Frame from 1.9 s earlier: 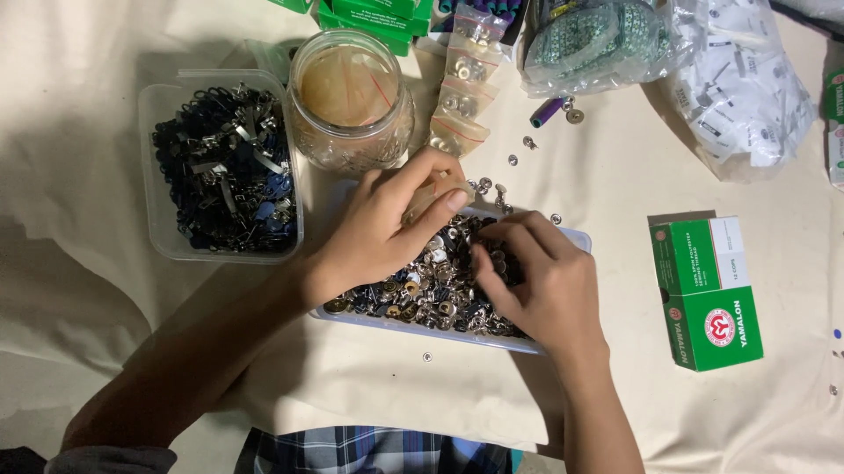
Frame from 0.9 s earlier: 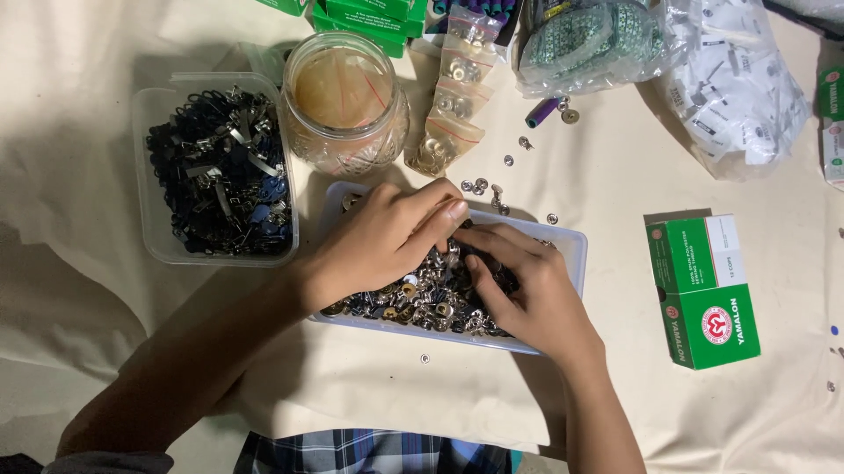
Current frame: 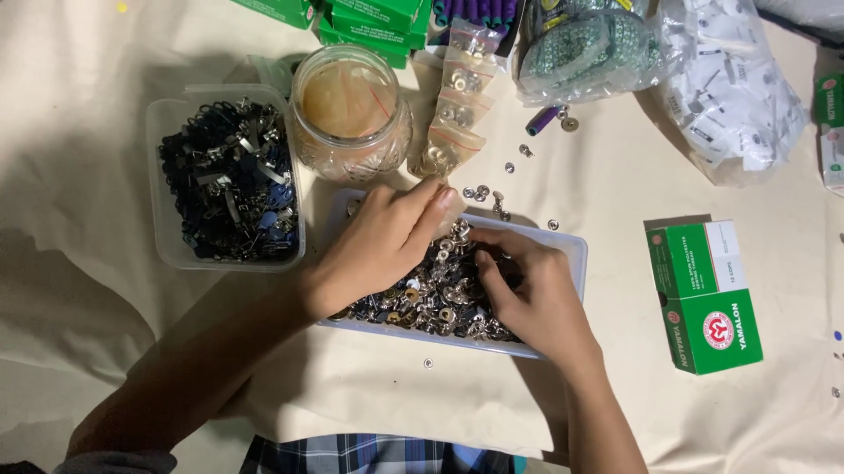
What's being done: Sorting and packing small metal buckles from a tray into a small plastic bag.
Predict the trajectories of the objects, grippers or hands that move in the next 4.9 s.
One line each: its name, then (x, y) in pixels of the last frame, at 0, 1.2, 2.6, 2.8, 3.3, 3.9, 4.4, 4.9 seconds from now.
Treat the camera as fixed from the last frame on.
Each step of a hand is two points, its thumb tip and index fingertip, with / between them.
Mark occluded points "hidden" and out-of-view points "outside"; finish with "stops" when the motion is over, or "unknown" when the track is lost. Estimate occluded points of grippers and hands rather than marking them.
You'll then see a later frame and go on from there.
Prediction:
small clear zip bag: (446, 213) (450, 223) (451, 226) (440, 224) (441, 239) (439, 234) stops
small silver metal buckle: hidden hidden hidden hidden (476, 257) (473, 253) (480, 251) (484, 241)
left hand: (448, 191)/(448, 212) (459, 205)/(457, 230) (450, 204)/(458, 232) (465, 219)/(473, 221) (452, 251)/(474, 228) (461, 249)/(475, 228) stops
right hand: (484, 251)/(464, 234) (470, 260)/(460, 233) (469, 288)/(454, 255) (477, 291)/(459, 256) (484, 278)/(469, 248) (473, 264)/(470, 235) (478, 261)/(478, 225) (486, 247)/(490, 235)

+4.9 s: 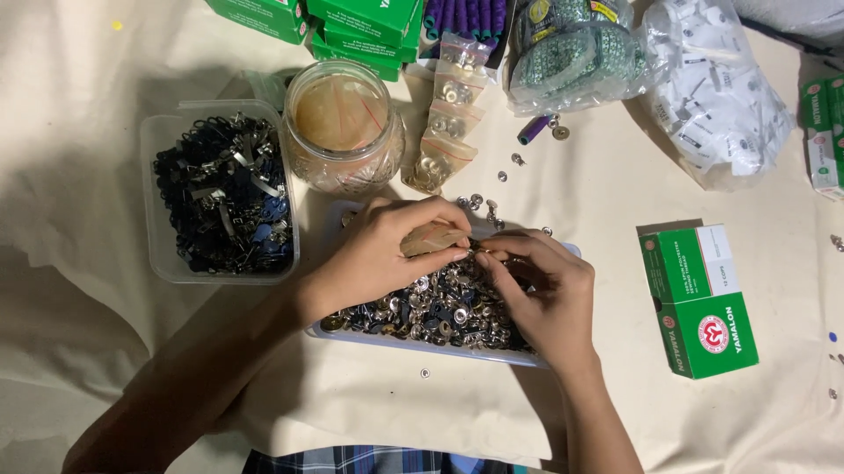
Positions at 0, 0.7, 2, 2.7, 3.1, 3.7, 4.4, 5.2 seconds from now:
small clear zip bag: (431, 240) (450, 240) (456, 237) (456, 261) (426, 263) (418, 266) (420, 262) (397, 250)
small silver metal buckle: (479, 249) (501, 242) hidden hidden hidden hidden hidden hidden
left hand: (459, 253)/(469, 230) (465, 256)/(480, 223) (462, 249)/(490, 206) (478, 288)/(497, 226) (426, 275)/(429, 245) (423, 280)/(425, 251) (418, 263)/(431, 261) (378, 229)/(406, 230)
right hand: (481, 255)/(484, 243) (505, 247)/(508, 241) (474, 272)/(473, 256) (499, 267)/(508, 257) (536, 310)/(529, 287) (509, 297)/(501, 287) (495, 344)/(493, 318) (431, 342)/(427, 296)

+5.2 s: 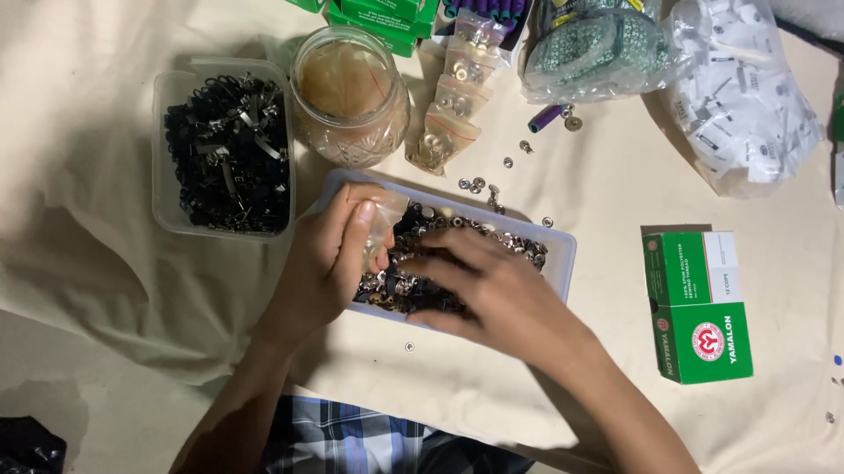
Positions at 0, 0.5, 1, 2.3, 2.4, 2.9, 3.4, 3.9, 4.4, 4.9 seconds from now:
small clear zip bag: (380, 226) (384, 229) (395, 264) (396, 231) (396, 231) (385, 250) (397, 226) (394, 215) (393, 218) (393, 226)
left hand: (362, 204)/(391, 208) (401, 232)/(405, 226) (426, 275)/(431, 252) (411, 230)/(425, 236) (409, 232)/(424, 233) (392, 254)/(398, 260) (405, 232)/(410, 251) (406, 224)/(415, 248) (412, 215)/(418, 251) (405, 225)/(421, 249)
right hand: (406, 320)/(407, 274) (441, 256)/(436, 244) (436, 273)/(436, 271) (422, 318)/(437, 240) (424, 309)/(439, 243) (422, 321)/(436, 240) (426, 297)/(445, 250) (444, 266)/(447, 247) (438, 267)/(437, 239) (435, 267)/(437, 248)

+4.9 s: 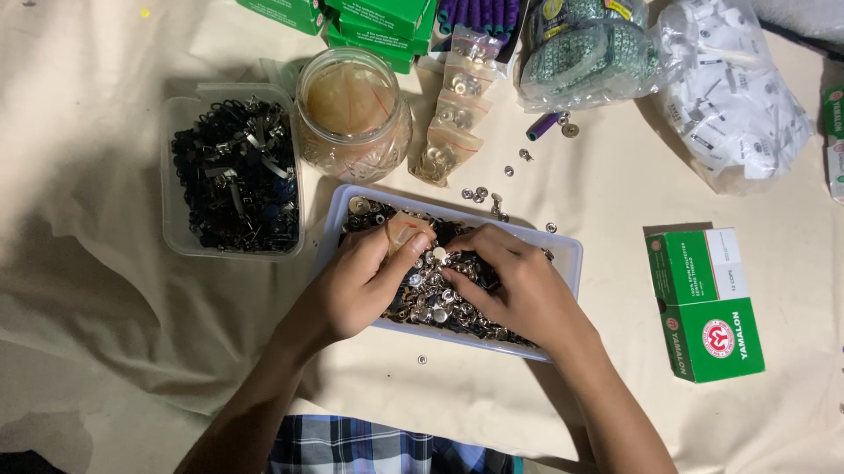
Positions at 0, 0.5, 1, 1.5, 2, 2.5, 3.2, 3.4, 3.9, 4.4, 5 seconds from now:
small clear zip bag: (406, 234) (406, 237) (402, 235) (405, 239) (406, 246) (411, 243) (433, 232) (426, 234) (422, 233) (422, 236) (426, 253)
left hand: (419, 233)/(434, 257) (412, 239)/(434, 254) (407, 248)/(430, 248) (413, 244)/(432, 242) (438, 288)/(421, 250) (426, 281)/(419, 253) (426, 241)/(432, 246) (423, 242)/(447, 228) (426, 239)/(447, 237) (432, 245)/(453, 247) (442, 269)/(447, 244)
right hand: (448, 273)/(449, 254) (454, 264)/(451, 256) (459, 268)/(455, 262) (454, 282)/(454, 273) (469, 273)/(470, 266) (455, 283)/(458, 261) (440, 314)/(458, 244) (446, 298)/(451, 244) (452, 292)/(452, 252) (459, 273)/(456, 260) (457, 278)/(453, 261)

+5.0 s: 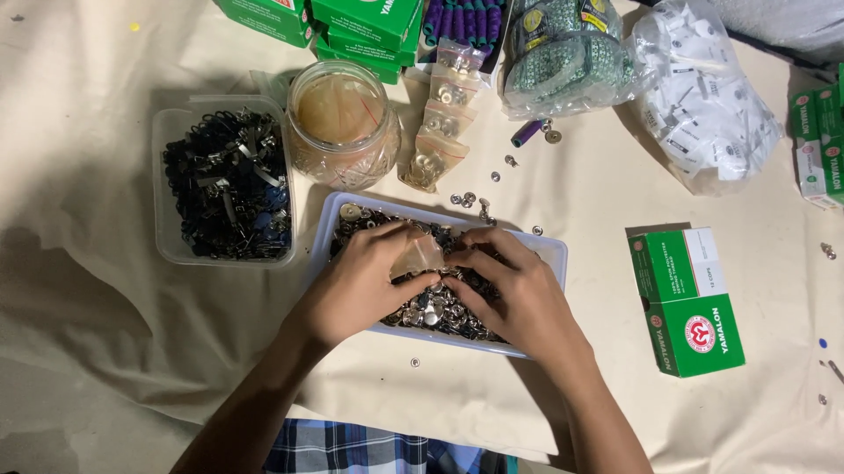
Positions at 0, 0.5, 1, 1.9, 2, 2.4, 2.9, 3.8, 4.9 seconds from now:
small clear zip bag: (417, 257) (418, 258) (421, 263) (429, 261) (426, 258) (425, 264) (399, 227) (403, 222) (412, 232)
left hand: (433, 272)/(437, 247) (427, 268)/(440, 263) (433, 283)/(443, 267) (447, 276)/(446, 256) (446, 272)/(440, 248) (446, 310)/(443, 249) (429, 242)/(407, 199) (406, 227)/(409, 195) (417, 242)/(431, 228)
right hand: (448, 280)/(443, 264) (444, 282)/(445, 267) (453, 274)/(451, 270) (471, 269)/(459, 262) (464, 275)/(457, 262) (461, 277)/(457, 275) (449, 284)/(444, 269) (455, 279)/(445, 266) (450, 278)/(447, 263)

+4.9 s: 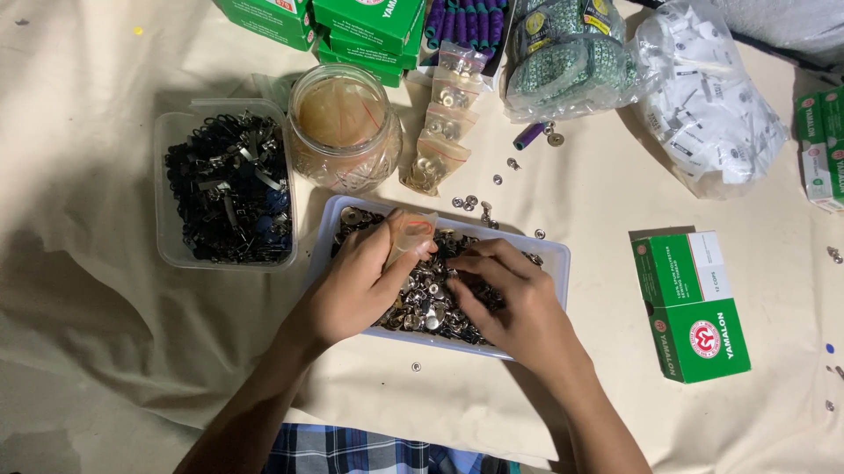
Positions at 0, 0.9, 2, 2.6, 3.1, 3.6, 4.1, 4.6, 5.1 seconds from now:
small clear zip bag: (413, 236) (412, 229) (424, 193) (424, 191) (374, 173) (381, 171) (390, 172) (431, 218) (388, 161)
left hand: (418, 245)/(432, 231) (444, 240)/(424, 229) (454, 217)/(449, 194) (450, 206)/(422, 205) (391, 158)/(379, 141) (373, 162)/(397, 135) (357, 155)/(424, 128) (458, 245)/(473, 195) (349, 140)/(419, 132)
right hand: (451, 282)/(449, 267) (415, 334)/(410, 299) (424, 304)/(416, 284) (418, 300)/(410, 283) (350, 285)/(353, 263) (383, 288)/(366, 269) (389, 271)/(381, 266) (476, 226)/(473, 219) (458, 235)/(448, 233)

